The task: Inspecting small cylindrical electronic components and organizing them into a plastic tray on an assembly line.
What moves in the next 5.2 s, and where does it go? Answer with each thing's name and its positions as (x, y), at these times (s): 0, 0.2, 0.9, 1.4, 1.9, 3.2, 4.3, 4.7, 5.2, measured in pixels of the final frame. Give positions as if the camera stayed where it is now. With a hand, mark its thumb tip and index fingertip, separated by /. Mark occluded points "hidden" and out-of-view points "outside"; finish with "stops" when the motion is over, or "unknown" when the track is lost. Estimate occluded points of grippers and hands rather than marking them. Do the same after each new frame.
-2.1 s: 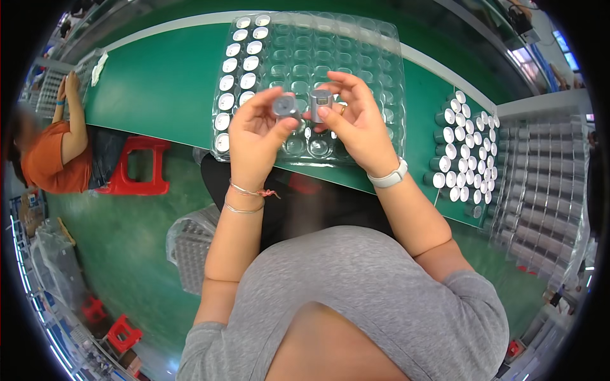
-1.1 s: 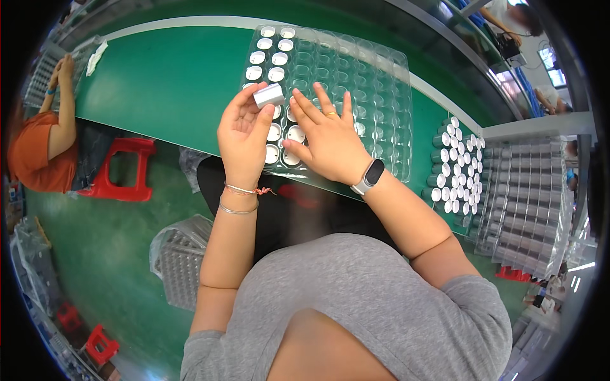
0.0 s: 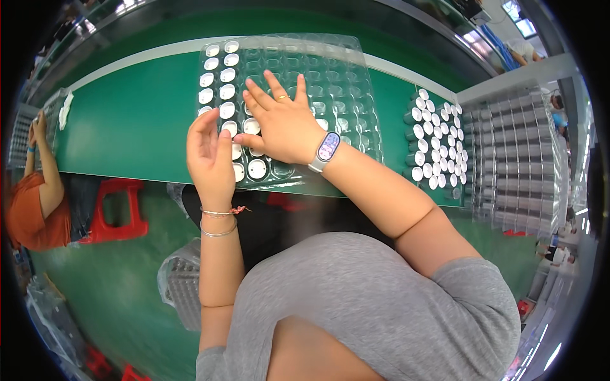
silver cylindrical component with white end: hidden hidden hidden (427, 97) (392, 65) (317, 105) (311, 120) stops
silver cylindrical component with white end: (422, 94) (422, 94) (422, 94) (425, 94) (403, 90) (284, 122) (288, 127) stops
left hand: (225, 131)/(215, 112) (231, 128)/(224, 108) (277, 142)/(258, 105) unknown
right hand: (241, 136)/(249, 91) (238, 138)/(251, 85) (435, 104)/(421, 87) (428, 100)/(425, 94) (401, 81)/(395, 76) (327, 108)/(311, 92) (312, 131)/(306, 104) (312, 133)/(305, 105) unknown

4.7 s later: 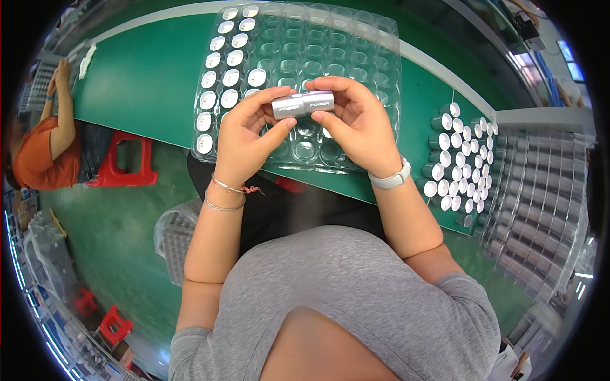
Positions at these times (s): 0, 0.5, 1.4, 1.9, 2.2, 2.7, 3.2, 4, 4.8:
silver cylindrical component with white end: (318, 102) (322, 98) (329, 91) (317, 105) (316, 107) (316, 109) (322, 91) (310, 101) (308, 103)
silver cylindrical component with white end: (288, 107) (287, 107) (286, 106) (284, 107) (283, 111) (283, 112) (276, 102) (284, 107) (284, 106)
left hand: (293, 122)/(290, 89) (290, 124)/(288, 89) (287, 120)/(277, 87) (284, 123)/(276, 90) (284, 127)/(276, 94) (282, 129)/(273, 95) (276, 119)/(251, 74) (291, 127)/(263, 66) (291, 128)/(264, 72)

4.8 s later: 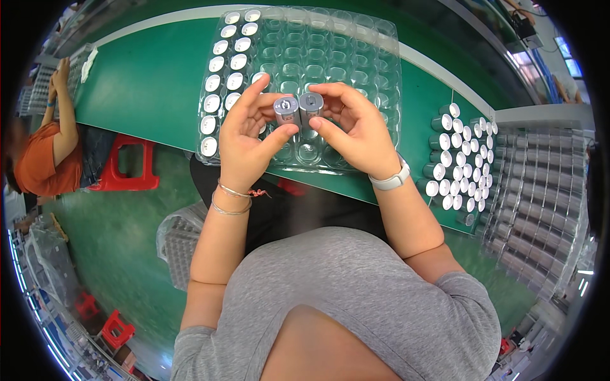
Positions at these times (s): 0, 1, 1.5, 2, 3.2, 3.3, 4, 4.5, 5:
silver cylindrical component with white end: (311, 106) (330, 93) (330, 95) (325, 95) (263, 61) stops
silver cylindrical component with white end: (287, 110) (255, 98) (261, 102) (261, 107) (219, 99) (219, 97) (265, 44) stops
left hand: (294, 130)/(267, 76) (261, 105)/(245, 79) (271, 109)/(255, 81) (268, 107)/(258, 83) (225, 106)/(216, 82) (227, 105)/(217, 80) (255, 105)/(235, 79) stops
right hand: (312, 126)/(310, 89) (351, 81)/(319, 86) (350, 79)/(314, 89) (341, 77)/(305, 90) (264, 71)/(260, 46) (258, 73)/(253, 50) (263, 47)/(270, 35) (252, 67)/(268, 39) (261, 44)/(277, 27)

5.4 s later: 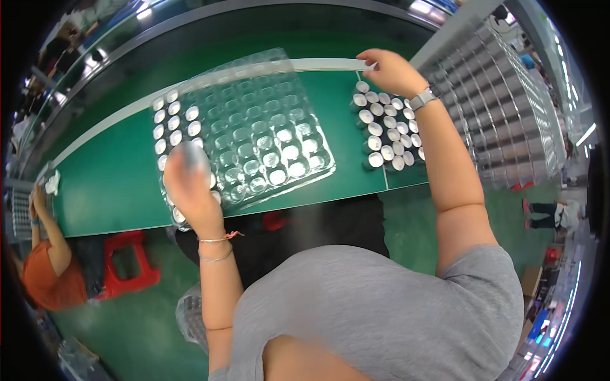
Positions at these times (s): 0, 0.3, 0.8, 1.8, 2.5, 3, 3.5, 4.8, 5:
silver cylindrical component with white end: hidden hidden (368, 90) (300, 88) (241, 121) (245, 118) (244, 135) (241, 141) (242, 142)
silver cylindrical component with white end: hidden hidden (365, 100) (301, 103) (242, 136) (210, 147) (221, 151) stops
left hand: (198, 169)/(180, 152) (196, 178)/(178, 161) (214, 167)/(201, 154) (245, 156)/(227, 135) (241, 145)/(231, 132) (214, 158)/(197, 138) (226, 162)/(210, 141) stops
right hand: (366, 72)/(361, 58) (370, 97)/(352, 80) (378, 94)/(360, 83) (311, 102)/(299, 74) (249, 130)/(239, 109) (245, 129)/(239, 105) (246, 146)/(236, 126) (247, 155)/(229, 124) (248, 154)/(230, 130)

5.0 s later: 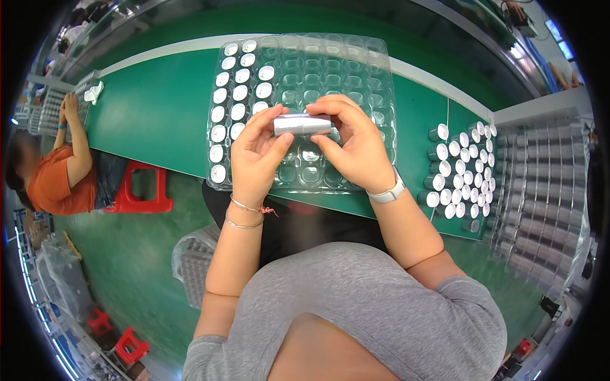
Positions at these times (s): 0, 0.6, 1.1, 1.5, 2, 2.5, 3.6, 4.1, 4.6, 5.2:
silver cylindrical component with white end: (289, 125) (278, 122) (278, 141) (279, 141) (283, 127) (284, 129) (285, 130) (292, 128) (286, 131) (295, 135)
left hand: (290, 138)/(281, 106) (282, 131)/(270, 100) (277, 129)/(276, 119) (271, 122)/(280, 119) (297, 139)/(282, 110) (300, 142)/(285, 115) (288, 134)/(286, 114) (297, 142)/(278, 110) (298, 141)/(281, 107) (306, 150)/(290, 110)
right hand: (317, 139)/(309, 107) (322, 132)/(308, 108) (324, 117)/(311, 102) (318, 125)/(306, 114) (313, 134)/(310, 107) (311, 138)/(306, 113) (313, 138)/(306, 113) (320, 134)/(306, 104) (318, 132)/(312, 109) (317, 144)/(304, 104)

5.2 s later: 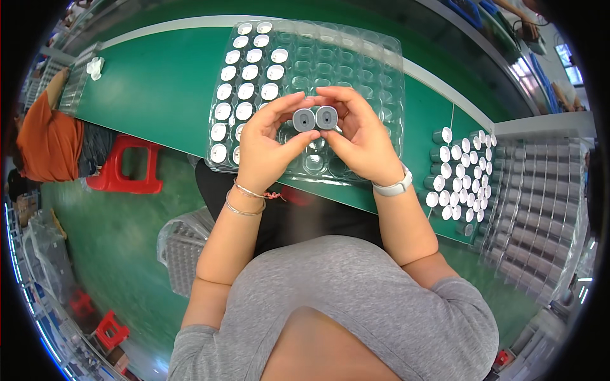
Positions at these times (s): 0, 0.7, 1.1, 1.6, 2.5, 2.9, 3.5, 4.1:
silver cylindrical component with white end: (326, 117) (327, 113) (322, 82) (289, 40) (286, 42) (286, 42) (286, 42) hidden
silver cylindrical component with white end: (304, 119) (301, 119) (282, 100) (255, 93) (251, 79) (298, 27) (294, 30) hidden
left hand: (314, 136)/(302, 93) (312, 129)/(301, 95) (273, 104)/(263, 81) (244, 100)/(243, 82) (242, 95)/(240, 79) (255, 105)/(260, 94) (295, 107)/(295, 94) (342, 139)/(326, 94)
right hand: (325, 131)/(318, 89) (327, 127)/(325, 92) (317, 85)/(317, 74) (285, 44)/(280, 29) (259, 83)/(246, 66) (298, 34)/(297, 16) (311, 24)/(311, 3) (515, 94)/(500, 72)

